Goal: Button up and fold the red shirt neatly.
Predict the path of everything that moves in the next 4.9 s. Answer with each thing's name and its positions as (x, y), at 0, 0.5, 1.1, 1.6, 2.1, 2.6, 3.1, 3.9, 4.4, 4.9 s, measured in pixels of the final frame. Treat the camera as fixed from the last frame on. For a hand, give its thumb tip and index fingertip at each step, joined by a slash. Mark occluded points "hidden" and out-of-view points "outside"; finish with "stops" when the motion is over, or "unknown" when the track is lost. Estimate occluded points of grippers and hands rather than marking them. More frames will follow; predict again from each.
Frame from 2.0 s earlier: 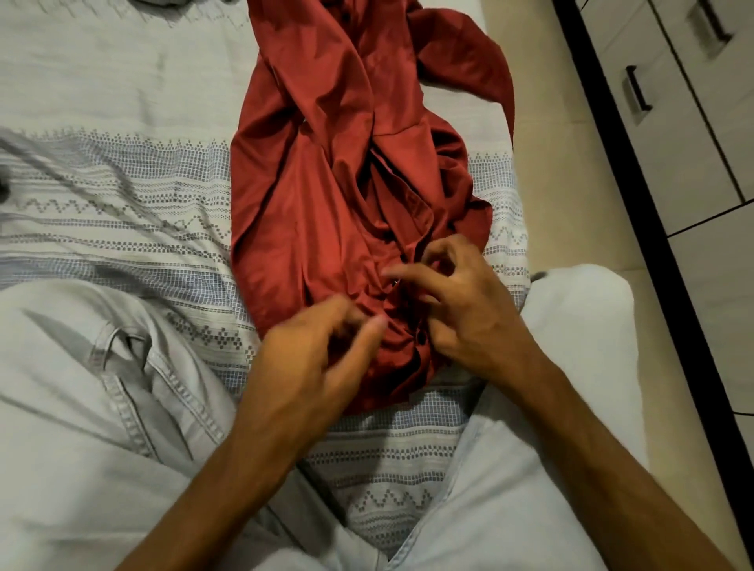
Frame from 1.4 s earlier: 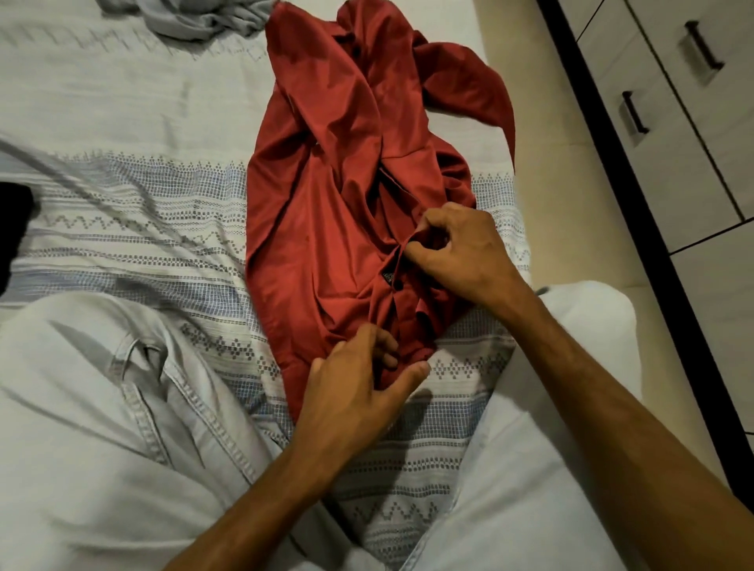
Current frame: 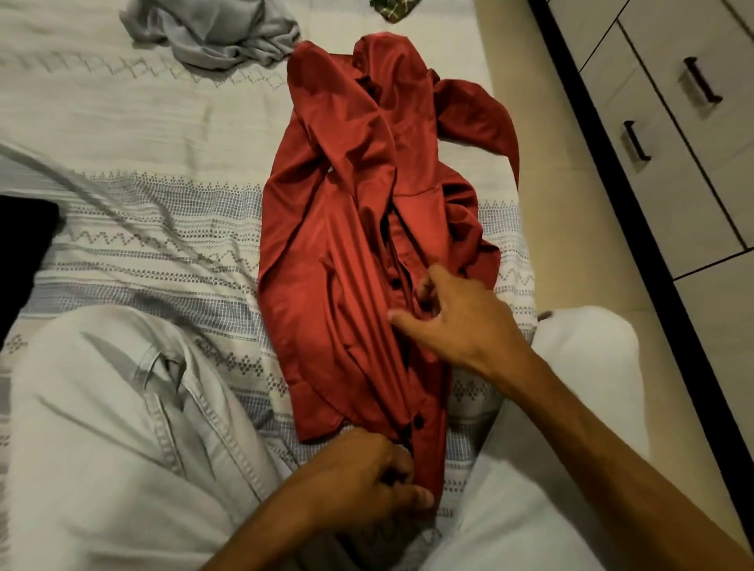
left hand: (430, 494)/(388, 490) (433, 506)/(395, 517) (433, 402)/(421, 402) (422, 344)/(415, 327) (412, 319)/(403, 315) (404, 323)/(394, 311) (422, 439)/(409, 440) (429, 393)/(410, 380) (427, 403)/(413, 377) (403, 346)/(390, 333)
right hand: (393, 313)/(425, 301) (439, 340)/(444, 341) (432, 338)/(439, 343) (435, 332)/(435, 335) (424, 325)/(429, 329) (433, 318)/(438, 324) (437, 326)/(442, 331) (439, 382)/(446, 387) (431, 389)/(438, 389) (429, 356)/(442, 363)

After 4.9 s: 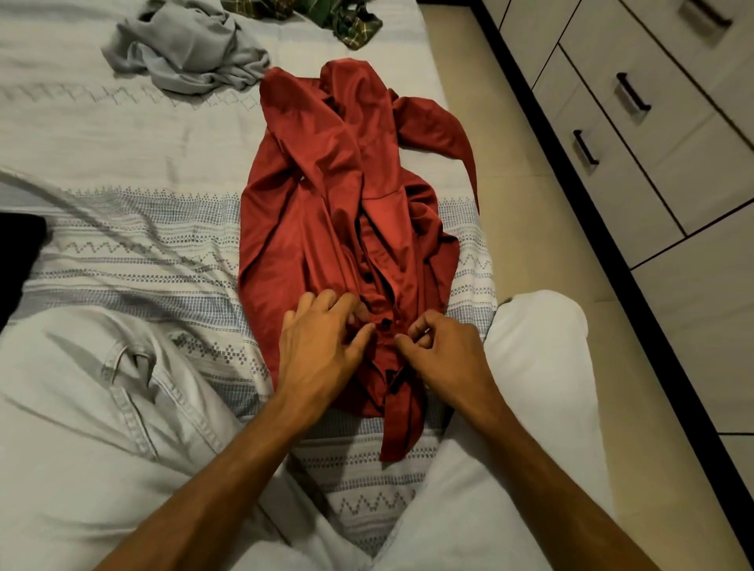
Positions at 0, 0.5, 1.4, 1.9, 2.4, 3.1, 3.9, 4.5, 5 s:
red button-up shirt: (346, 235) (348, 224) (343, 189) (339, 184) (339, 193) (325, 175) (332, 161) (335, 182) (330, 178)
left hand: (374, 327)/(362, 316) (362, 254)/(345, 253) (301, 150)/(292, 163) (328, 108)/(319, 81) (290, 145)/(297, 129) (254, 83)/(262, 78) (323, 136)/(315, 104) (305, 142)/(303, 146) (316, 143)/(302, 130)
right hand: (398, 334)/(410, 340) (391, 249)/(401, 266) (402, 142)/(413, 167) (365, 149)/(373, 145) (342, 137)/(348, 137) (335, 136)/(338, 136) (329, 116)/(341, 132) (327, 144)/(333, 146) (317, 138)/(318, 139)

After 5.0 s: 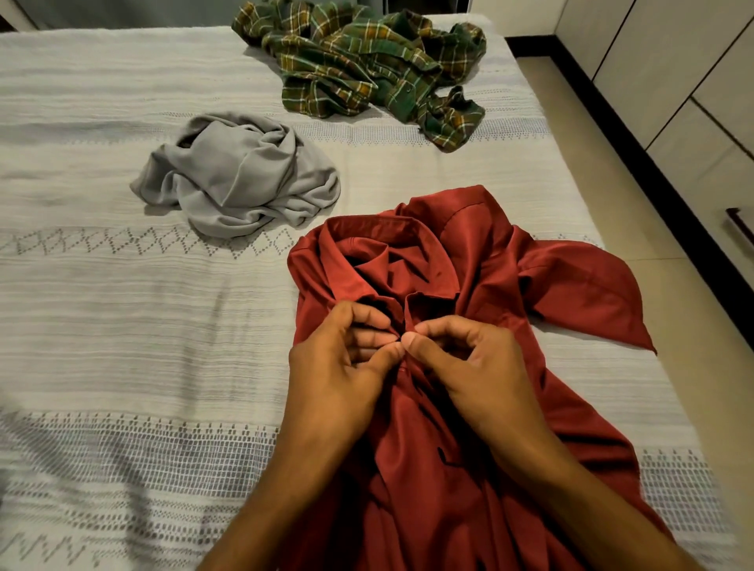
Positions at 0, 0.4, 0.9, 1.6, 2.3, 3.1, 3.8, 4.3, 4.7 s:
red button-up shirt: (436, 418) (436, 418) (436, 418) (434, 424) (434, 427) (441, 438) (452, 457) stops
left hand: (410, 345)/(388, 327) (398, 344)/(371, 328) (391, 342)/(369, 331) (382, 342)/(417, 316) (401, 335)/(416, 314) (392, 304)/(397, 295) (427, 454)/(386, 421) (438, 398)/(363, 379) (395, 381)/(380, 410)
right hand: (410, 336)/(412, 336) (414, 341)/(410, 332) (407, 349)/(403, 331) (410, 348)/(401, 327) (423, 345)/(416, 321) (470, 360)/(471, 356) (481, 383)/(479, 378) (479, 361)/(480, 368) (486, 354)/(480, 363)

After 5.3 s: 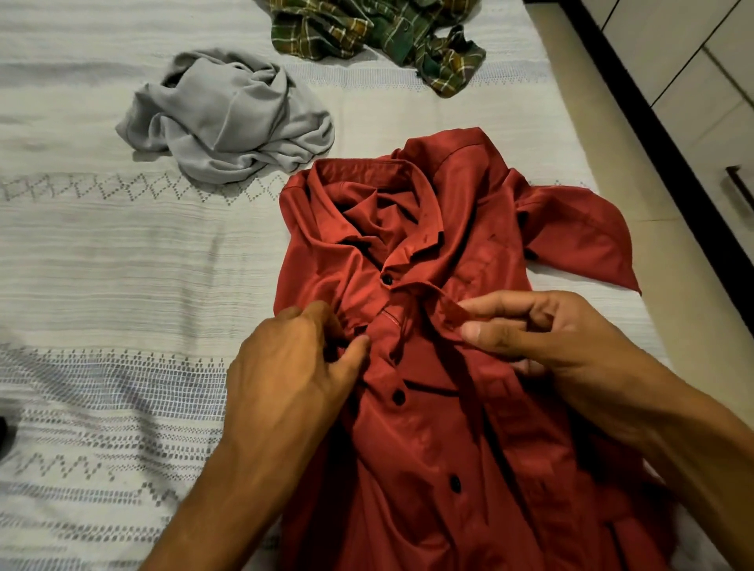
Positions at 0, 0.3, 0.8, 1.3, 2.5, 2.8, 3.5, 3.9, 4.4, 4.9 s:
red button-up shirt: (430, 383) (432, 382) (448, 386) (445, 391) (440, 385) (440, 390) (435, 385) stops
left hand: (371, 332)/(339, 335) (357, 346)/(333, 349) (433, 344)/(420, 356) (422, 341)/(418, 356) (411, 310)/(395, 310) (459, 386)/(445, 364) (428, 376)/(410, 354) (414, 374)/(391, 350) (420, 380)/(443, 329) (423, 373)/(449, 339)
right hand: (473, 342)/(456, 315) (515, 361)/(487, 321) (581, 375)/(537, 341) (532, 398)/(518, 379) (548, 365)/(534, 342) (515, 372)/(522, 351) (443, 368)/(460, 359) (435, 381)/(445, 364) (429, 380)/(445, 362) (443, 375)/(451, 375)

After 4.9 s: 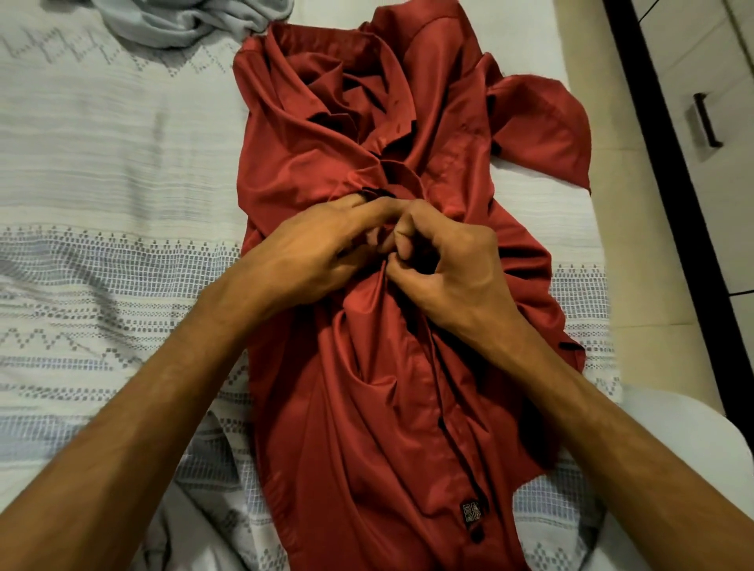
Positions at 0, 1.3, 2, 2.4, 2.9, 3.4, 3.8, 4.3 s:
left hand: (383, 253)/(409, 222) (410, 238)/(417, 231) (408, 233)/(412, 228) (401, 210)/(400, 203) (387, 204)/(386, 205) (452, 320)/(445, 292) (422, 316)/(424, 301) (438, 298)/(431, 289)
right hand: (402, 254)/(409, 251) (444, 223)/(428, 213) (448, 231)/(432, 205) (453, 217)/(440, 199) (464, 270)/(469, 271) (478, 295)/(476, 273) (510, 304)/(500, 319) (467, 301)/(466, 292)

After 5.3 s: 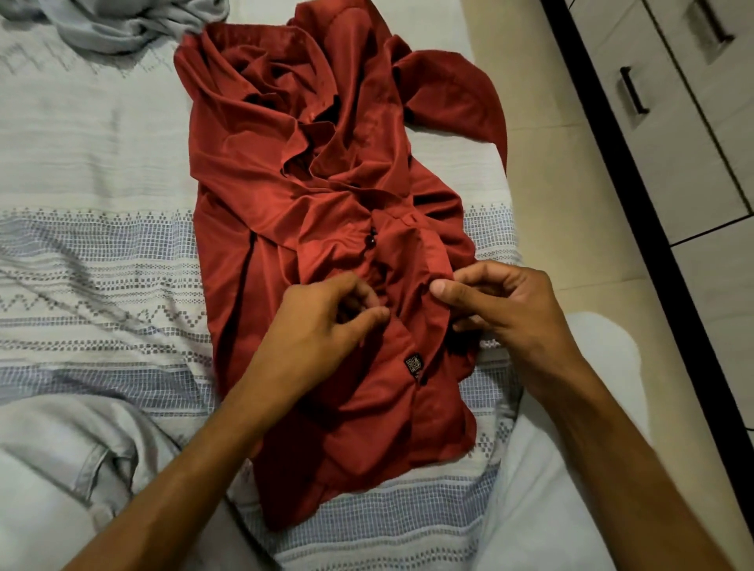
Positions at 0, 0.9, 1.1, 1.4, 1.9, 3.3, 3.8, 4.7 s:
red button-up shirt: (336, 230) (340, 230) (340, 233) (339, 232) (338, 230) (334, 240) (331, 206) outside
left hand: (386, 313)/(375, 312) (370, 312)/(361, 297) (372, 314)/(360, 302) (370, 314)/(360, 304) (368, 311)/(384, 261) (367, 316)/(380, 306) (248, 4)/outside outside
right hand: (441, 290)/(446, 289) (383, 306)/(383, 298) (383, 311)/(381, 300) (381, 324)/(379, 302) (385, 313)/(383, 293) (394, 326)/(396, 330) outside outside

